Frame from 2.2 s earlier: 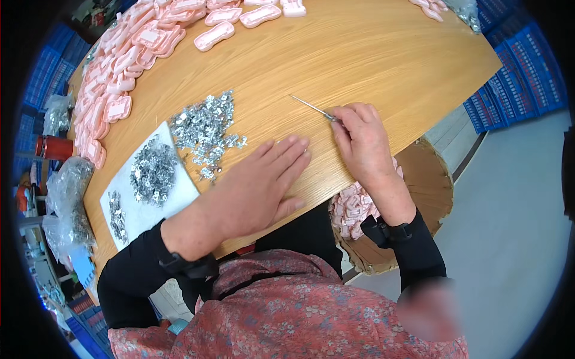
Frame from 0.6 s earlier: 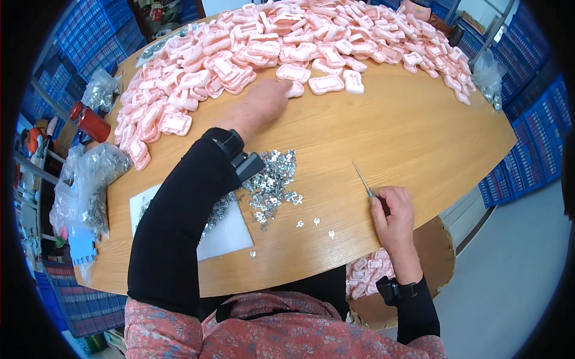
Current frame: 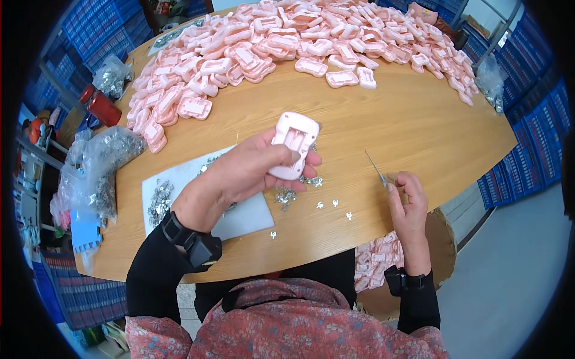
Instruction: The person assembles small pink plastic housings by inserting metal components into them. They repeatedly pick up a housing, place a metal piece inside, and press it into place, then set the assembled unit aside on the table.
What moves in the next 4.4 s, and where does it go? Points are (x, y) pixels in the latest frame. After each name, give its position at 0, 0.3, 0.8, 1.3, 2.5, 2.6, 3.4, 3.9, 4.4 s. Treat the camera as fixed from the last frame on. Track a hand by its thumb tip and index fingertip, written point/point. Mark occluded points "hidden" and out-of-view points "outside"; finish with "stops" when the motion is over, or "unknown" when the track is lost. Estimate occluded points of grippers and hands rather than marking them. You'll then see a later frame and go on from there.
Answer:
pink plastic housing: (293, 145) (279, 176) (219, 236) (234, 236) (260, 243) (261, 242) (264, 250) (230, 237) (226, 236)
small metal battery contact: hidden hidden hidden (295, 204) (257, 225) (257, 225) hidden hidden hidden
left hand: (296, 155)/(310, 138) (273, 166)/(296, 158) (199, 212)/(235, 205) (214, 210)/(252, 207) (242, 215)/(272, 230) (243, 215)/(272, 229) (251, 237)/(264, 222) (230, 220)/(257, 217) (229, 218)/(255, 214)
right hand: (391, 187)/(396, 181) (372, 197)/(377, 190) (305, 207)/(306, 200) (299, 207)/(298, 201) (261, 224)/(268, 216) (261, 224)/(269, 216) (265, 228)/(268, 214) (260, 226)/(262, 213) (248, 239)/(250, 219)

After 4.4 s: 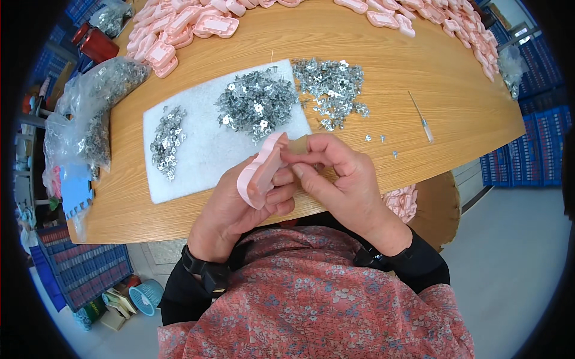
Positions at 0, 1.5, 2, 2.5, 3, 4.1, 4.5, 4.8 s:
pink plastic housing: (262, 170) (249, 182) (241, 146) (252, 152) (269, 165) (285, 184) (249, 182) (253, 190)
small metal spring contact: hidden (274, 133) (263, 153) (281, 145) (270, 145) hidden hidden hidden
left hand: (266, 146)/(297, 143) (232, 171)/(270, 153) (256, 150)/(254, 120) (238, 136)/(263, 120) (248, 141)/(284, 145) (274, 169)/(283, 151) (251, 160)/(282, 155) (256, 168)/(285, 166)
right hand: (294, 173)/(297, 148) (280, 138)/(277, 126) (274, 156)/(272, 140) (285, 146)/(288, 129) (281, 144)/(278, 129) (291, 156)/(291, 139) (281, 160)/(281, 134) (280, 176)/(281, 161)

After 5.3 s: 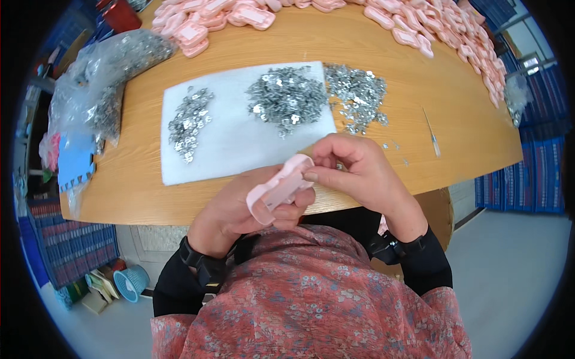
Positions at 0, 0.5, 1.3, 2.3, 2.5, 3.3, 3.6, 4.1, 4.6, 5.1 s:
pink plastic housing: (280, 188) (259, 199) (257, 182) (293, 184) (298, 171) (308, 157) (300, 177) (307, 179) (293, 167) (299, 170)
small metal battery contact: (340, 166) (340, 166) (340, 167) hidden hidden (333, 170) (340, 159) (325, 163) (360, 154) (365, 154)
left hand: (287, 160)/(312, 173) (251, 175)/(273, 156) (268, 174)/(283, 154) (314, 184)/(316, 165) (320, 175)/(319, 151) (331, 176)/(328, 145) (285, 133)/(329, 148) (290, 135)/(330, 150) (310, 150)/(317, 138) (316, 159)/(322, 145)
right hand: (310, 176)/(308, 162) (289, 128)/(285, 116) (348, 193)/(345, 178) (343, 205)/(348, 199) (339, 192)/(338, 177) (339, 176)/(341, 161) (342, 163)/(351, 149) (332, 167)/(343, 159) (360, 158)/(369, 152) (371, 162)/(369, 154)

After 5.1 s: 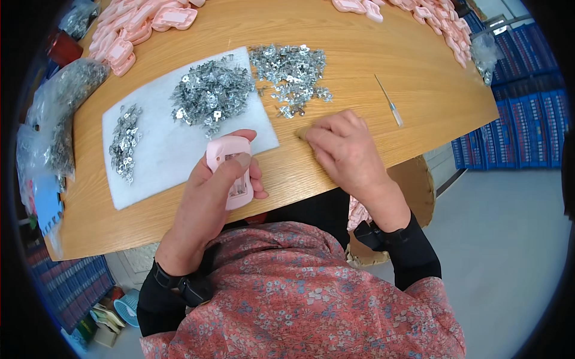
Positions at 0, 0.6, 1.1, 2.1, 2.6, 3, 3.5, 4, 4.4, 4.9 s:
pink plastic housing: (230, 171) (257, 174) (315, 189) (307, 182) (271, 190) (269, 188) (266, 186) stops
small clear-handled screwdriver: (389, 101) (385, 95) (326, 140) (326, 135) (332, 215) (371, 98) (380, 94) (372, 96) hidden hidden
small metal battery contact: (307, 138) (314, 137) (314, 137) (314, 137) (314, 137) (314, 137) (314, 137) (374, 91) (371, 94) (357, 88)
left hand: (243, 155)/(254, 137) (277, 181)/(280, 158) (308, 197)/(323, 170) (299, 193)/(318, 162) (276, 194)/(285, 172) (277, 188)/(283, 170) (274, 193)/(283, 169) stops
right hand: (318, 145)/(312, 137) (391, 103)/(394, 92) (351, 158)/(339, 143) (325, 141)/(323, 125) (332, 203)/(326, 195) (362, 106)/(364, 105) (389, 98)/(383, 90) (382, 109)/(376, 96) (383, 118)/(373, 105) (373, 110)/(364, 95)

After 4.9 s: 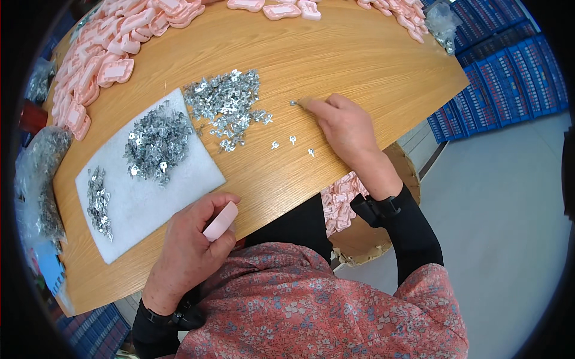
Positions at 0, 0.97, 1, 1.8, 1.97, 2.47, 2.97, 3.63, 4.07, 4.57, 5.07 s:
pink plastic housing: (220, 221) (219, 218) (219, 217) (218, 216) (218, 218) (222, 215) (211, 211) (251, 146) stops
small clear-handled screwdriver: hidden hidden hidden hidden hidden hidden (319, 89) (336, 137) (334, 147) stops
small metal battery contact: (293, 102) (305, 100) (304, 101) (302, 104) (305, 104) (308, 93) (305, 94) (296, 129) (293, 140) stops
left hand: (229, 226)/(233, 203) (229, 223)/(232, 202) (229, 223)/(232, 202) (228, 222)/(232, 202) (227, 223)/(230, 204) (229, 217)/(232, 200) (225, 215)/(228, 196) (280, 132)/(267, 111) (282, 134)/(267, 113) (287, 137)/(270, 116) (288, 140)/(270, 117)
right hand: (323, 117)/(310, 104) (330, 114)/(318, 104) (330, 115)/(318, 105) (327, 118)/(316, 109) (327, 116)/(318, 106) (330, 100)/(320, 92) (311, 92)/(317, 87) (302, 132)/(311, 130) (300, 142)/(299, 138) stops

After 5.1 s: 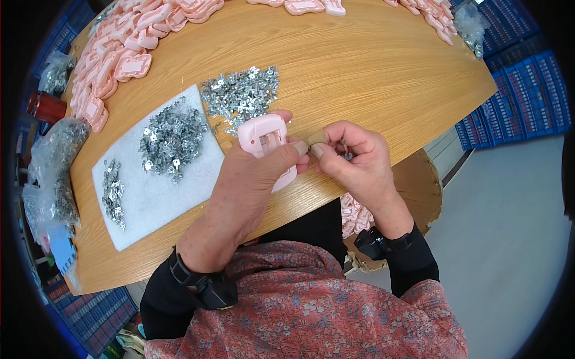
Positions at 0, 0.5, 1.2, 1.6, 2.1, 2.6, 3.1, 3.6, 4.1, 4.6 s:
pink plastic housing: (268, 151) (269, 150) (269, 150) (270, 149) (272, 147) (275, 142) (257, 145) (241, 165) (237, 173) (232, 173)
small clear-handled screwdriver: (347, 153) (348, 150) (347, 147) (347, 151) (345, 155) (349, 132) (341, 117) (344, 110) stops
small metal battery contact: (309, 148) (309, 148) (310, 147) (309, 145) (312, 143) (312, 137) (293, 136) (276, 156) (272, 165) (274, 169)
left hand: (302, 145)/(286, 118) (301, 144)/(285, 118) (301, 144)/(284, 118) (301, 149)/(287, 118) (303, 149)/(291, 117) (301, 137)/(292, 114) (282, 136)/(274, 111) (265, 161)/(259, 129) (262, 170)/(254, 137) (264, 176)/(255, 138)
right hand: (315, 149)/(315, 146) (317, 147)/(315, 146) (316, 147)/(314, 148) (316, 150)/(319, 150) (318, 155)/(320, 146) (324, 134)/(322, 133) (338, 122)/(339, 114) (326, 124)/(322, 110) (292, 172)/(292, 158) (279, 172)/(283, 151)

